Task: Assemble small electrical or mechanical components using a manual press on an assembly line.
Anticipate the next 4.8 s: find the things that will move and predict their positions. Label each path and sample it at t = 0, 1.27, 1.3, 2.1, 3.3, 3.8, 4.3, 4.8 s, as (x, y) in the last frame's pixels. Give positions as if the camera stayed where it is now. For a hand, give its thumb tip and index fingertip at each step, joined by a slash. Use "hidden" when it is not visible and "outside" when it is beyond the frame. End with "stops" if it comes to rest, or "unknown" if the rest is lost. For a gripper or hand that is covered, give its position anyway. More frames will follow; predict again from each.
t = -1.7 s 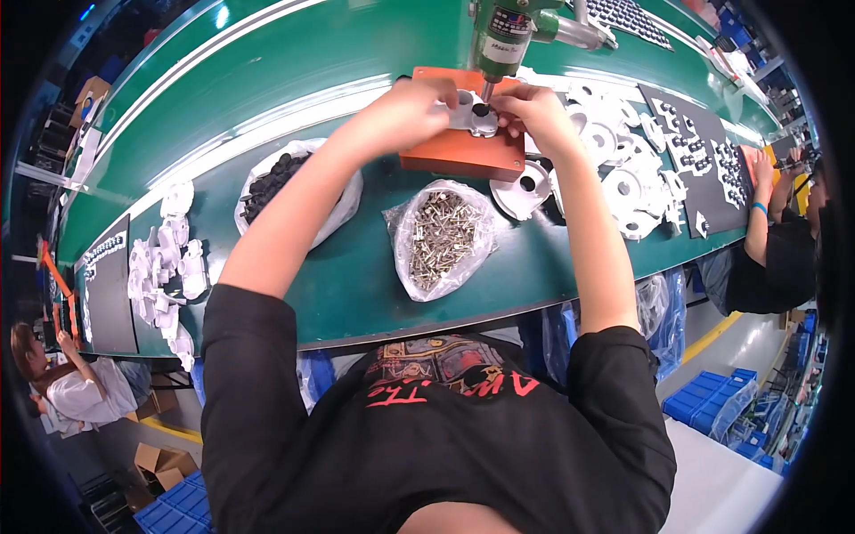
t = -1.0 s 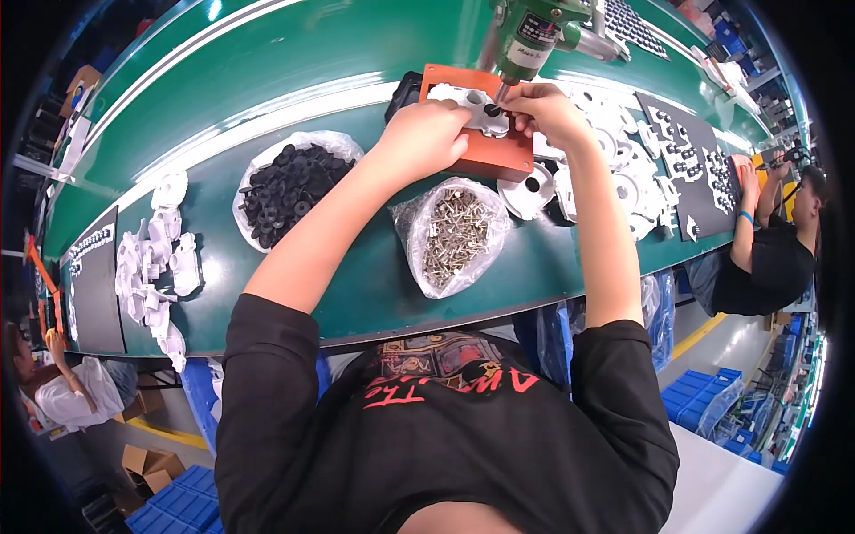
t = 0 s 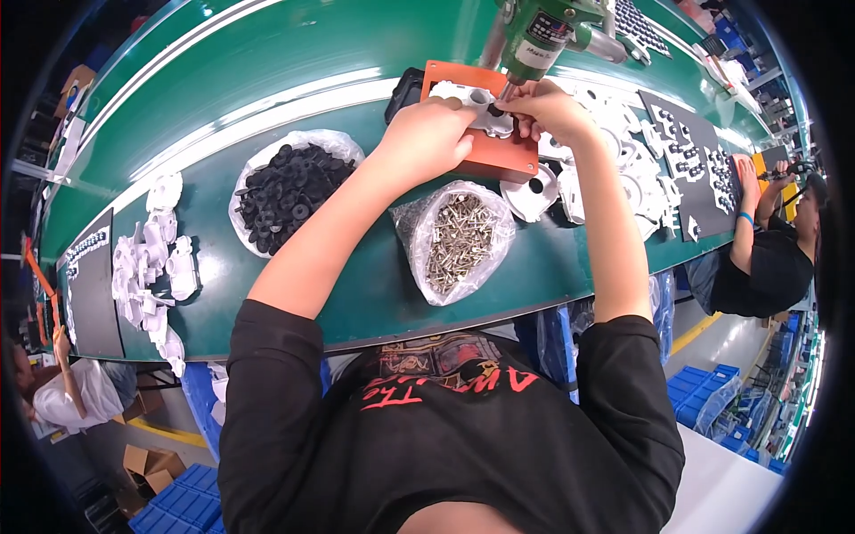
white plastic housing assembly: (474, 108) (499, 91) (512, 90) (524, 108) (316, 15) stops
metal press lever with red grip: (609, 16) hidden hidden outside outside stops
white plastic cover plate: (182, 268) (182, 268) (182, 268) (182, 268) (189, 266) (207, 260) (309, 263) (438, 297)
white plastic housing shell: hidden hidden hidden hidden (576, 194) (578, 189) (584, 202) (462, 296)
left hand: (466, 136)/(469, 116) (471, 145)/(472, 131) (470, 144)/(471, 131) (476, 122)/(484, 85) (197, 266)/(184, 254) (201, 265)/(190, 249) (300, 254)/(293, 227) (428, 263)/(424, 240)

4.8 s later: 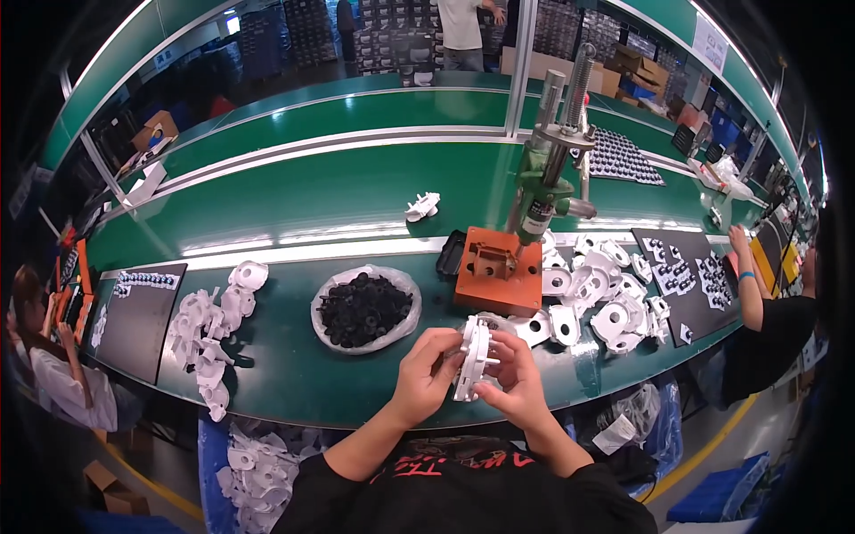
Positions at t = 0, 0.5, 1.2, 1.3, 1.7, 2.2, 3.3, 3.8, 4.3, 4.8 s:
white plastic cover plate: (466, 358) (474, 343) (441, 303) (456, 285) (489, 246) (502, 256) (496, 264) stops
white plastic housing shell: (480, 356) (488, 341) (448, 296) (461, 279) (490, 244) (502, 255) (496, 260) stops
small black round piece: hidden hidden hidden hidden hidden hidden hidden hidden (471, 231) (512, 260)
small metal pin: hidden hidden hidden hidden hidden hidden hidden (484, 337) (491, 330) (530, 267)
left hand: (460, 352)/(459, 337) (466, 353)/(468, 327) (441, 319)/(434, 311) (444, 302)/(438, 289) (473, 256)/(473, 249) (492, 271)/(496, 266) (388, 308)/(383, 294) (381, 291)/(376, 284) (461, 235)/(455, 237) (505, 256)/(509, 248)
right hand: (474, 388)/(488, 330) (467, 377)/(501, 324) (484, 347)/(495, 313) (489, 353)/(491, 331) (482, 356)/(482, 342) (482, 358)/(482, 344) (484, 351)/(487, 345) (487, 342)/(493, 338) (495, 335)/(496, 328) (536, 269)/(537, 268)

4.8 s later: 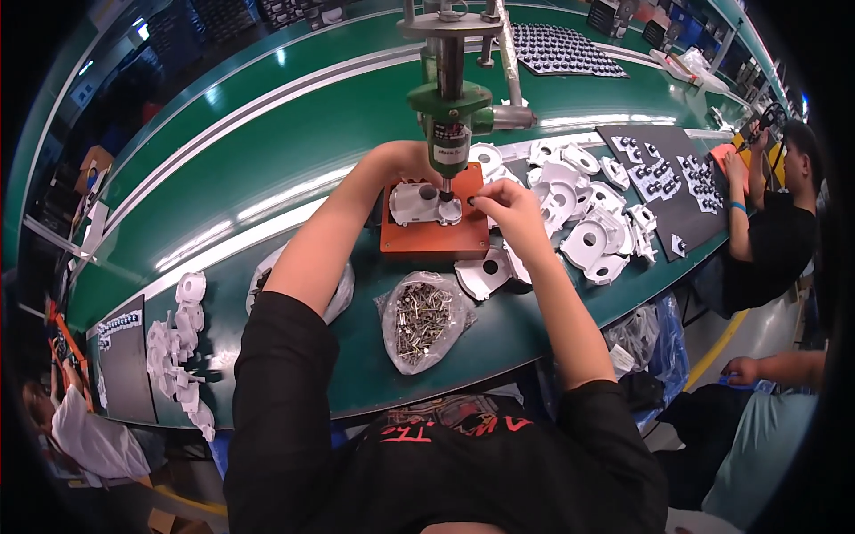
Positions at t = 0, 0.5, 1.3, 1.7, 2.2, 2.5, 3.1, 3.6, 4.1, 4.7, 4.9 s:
metal press lever with red grip: (509, 56) (509, 56) (509, 56) (509, 56) (525, 58) (575, 61) (527, 64) (511, 60) stops
white plastic cover plate: (425, 207) (430, 206) (414, 210) (410, 210) (408, 208) (417, 205) (425, 217) (336, 202) (260, 202) stops
white plastic housing shell: (425, 202) (430, 202) (414, 205) (410, 206) (408, 204) (416, 201) (425, 213) (336, 197) (258, 197) stops
white plastic cover plate: (191, 288) (191, 288) (191, 288) (191, 288) (191, 288) (191, 288) (191, 288) (191, 288) (191, 288) (211, 270) (212, 248)
white plastic housing shell: hidden hidden hidden hidden hidden hidden hidden hidden (530, 247) (579, 251) (524, 241)
small metal pin: (470, 199) (449, 188) (449, 192) (450, 194) hidden hidden hidden hidden hidden hidden hidden
left hand: (440, 190)/(445, 178) (420, 200)/(418, 182) (442, 253)/(429, 216) (442, 252)/(431, 213) (445, 256)/(439, 217) (445, 258)/(439, 218) (431, 206)/(423, 178) (372, 186)/(353, 178) (233, 251)/(213, 237) (202, 263)/(189, 257) (205, 254)/(202, 253)
right hand: (478, 200)/(480, 198) (454, 189)/(456, 183) (462, 206)/(453, 194) (480, 203)/(472, 191) outside outside outside (579, 218)/(578, 203) (526, 265)/(533, 248) (571, 249)/(570, 254) (523, 260)/(542, 245)

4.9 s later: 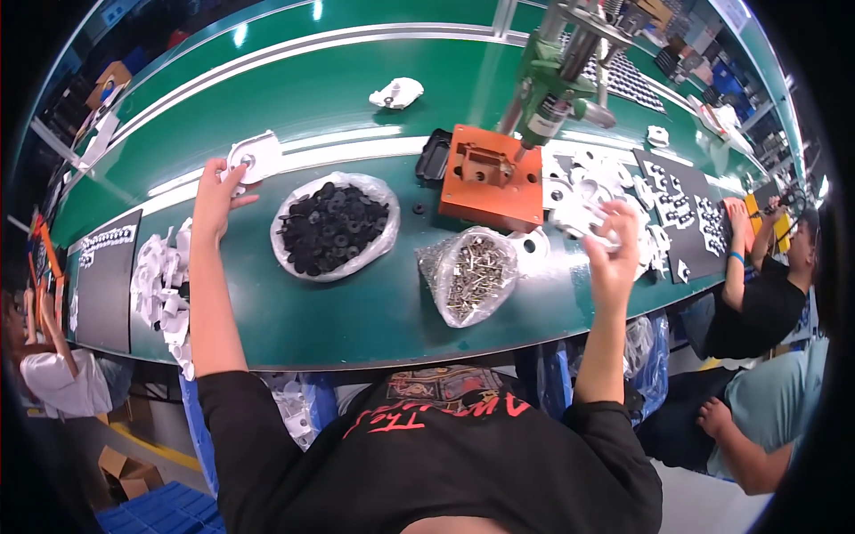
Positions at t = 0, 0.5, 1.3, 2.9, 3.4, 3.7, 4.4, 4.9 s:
white plastic cover plate: (254, 159) (416, 246) (438, 217) (508, 166) (502, 171) (504, 172) (492, 171) (492, 171)
white plastic housing shell: (588, 222) (455, 235) (465, 216) (509, 162) (504, 167) (505, 169) (492, 167) (492, 167)
small metal pin: hidden hidden hidden hidden hidden hidden (468, 273) (483, 254)
left hand: (243, 165)/(237, 164) (415, 211)/(416, 232) (404, 221)/(418, 210) (502, 173)/(505, 155) (488, 176)/(495, 166) (489, 177)/(498, 163) (386, 184)/(386, 164) (359, 193)/(353, 181)
right hand: (585, 238)/(602, 229) (442, 269)/(463, 199) (449, 261)/(490, 176) (478, 285)/(472, 267) unknown

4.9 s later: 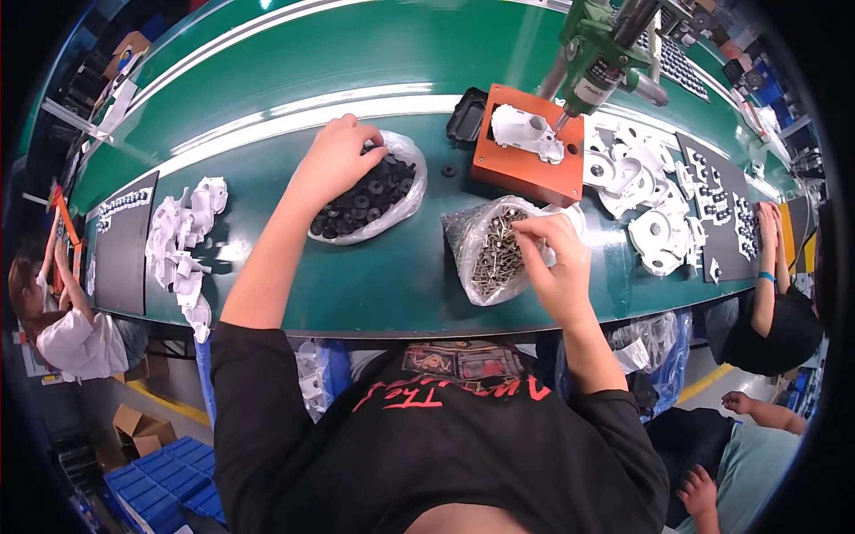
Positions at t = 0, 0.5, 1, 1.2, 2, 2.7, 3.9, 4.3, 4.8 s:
metal press lever with red grip: (655, 45) (655, 45) (655, 45) (655, 45) (655, 45) (655, 45) (659, 163) (657, 50) hidden
white plastic cover plate: (528, 136) (528, 136) (528, 136) (528, 136) (532, 132) (532, 132) (536, 128) (561, 138) (388, 75)
white plastic housing shell: (528, 131) (528, 131) (528, 131) (528, 131) (533, 127) (533, 128) (537, 124) (561, 134) (388, 69)
small black round piece: (373, 148) (413, 139) (548, 132) (551, 136) (549, 136) (549, 136) (549, 136) (562, 139) hidden
small metal pin: (513, 227) (564, 210) (579, 128) (569, 124) (550, 132) (551, 135) hidden hidden hidden
left hand: (380, 152)/(373, 139) (408, 138)/(396, 134) (548, 123)/(540, 117) (547, 132)/(534, 116) (523, 160)/(525, 142) (534, 175)/(530, 150) (530, 176)/(525, 142) (532, 138)/(533, 106) (439, 95)/(421, 71)
right hand: (522, 236)/(520, 227) (569, 216)/(571, 208) (584, 130)/(583, 125) (575, 126)/(572, 123) (554, 131)/(556, 129) (565, 151)/(557, 136) (600, 267)/(603, 232) (696, 16)/(668, 3) (639, 170)/(648, 180)

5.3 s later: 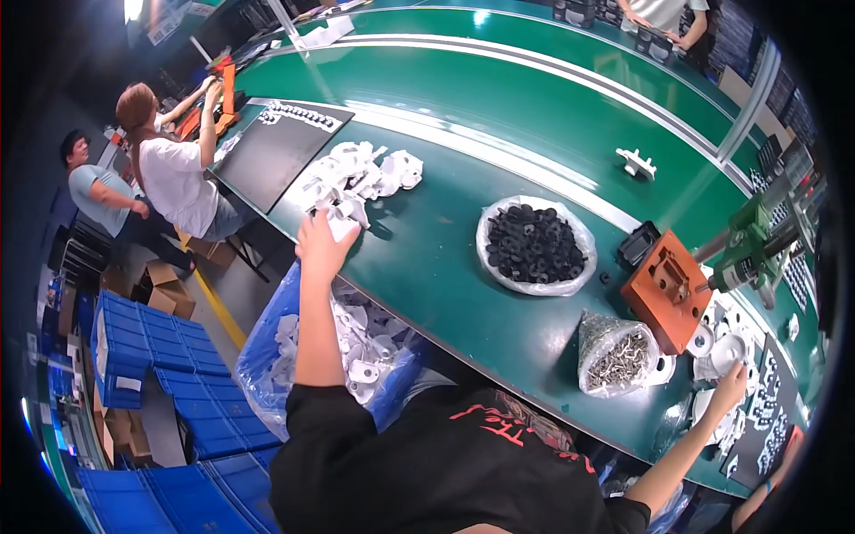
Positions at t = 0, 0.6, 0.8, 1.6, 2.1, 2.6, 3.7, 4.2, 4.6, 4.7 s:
white plastic cover plate: (339, 227) (416, 241) (446, 247) (605, 337) (630, 326) (629, 289) (676, 289) stops
white plastic housing shell: (725, 355) (737, 375) (728, 376) (621, 328) (646, 320) (638, 282) (678, 286) (674, 280) stops
small metal pin: hidden hidden hidden hidden hidden hidden hidden (611, 347) (641, 353) (644, 355)
left hand: (357, 230)/(328, 206) (415, 249)/(423, 233) (434, 242)/(443, 231) (599, 320)/(607, 301) (611, 336)/(610, 304) (610, 307)/(603, 293) (662, 290)/(672, 281) (571, 243)/(572, 234) (569, 256)/(571, 246) (573, 253)/(576, 243)
right hand: (738, 359)/(730, 370) (752, 380)/(751, 360) (745, 379)/(740, 357) (614, 349)/(636, 296) (632, 349)/(665, 301) (637, 360)/(661, 329) (606, 362)/(611, 352) (616, 356)/(620, 351) (643, 356)/(649, 356) (645, 357)/(653, 356)

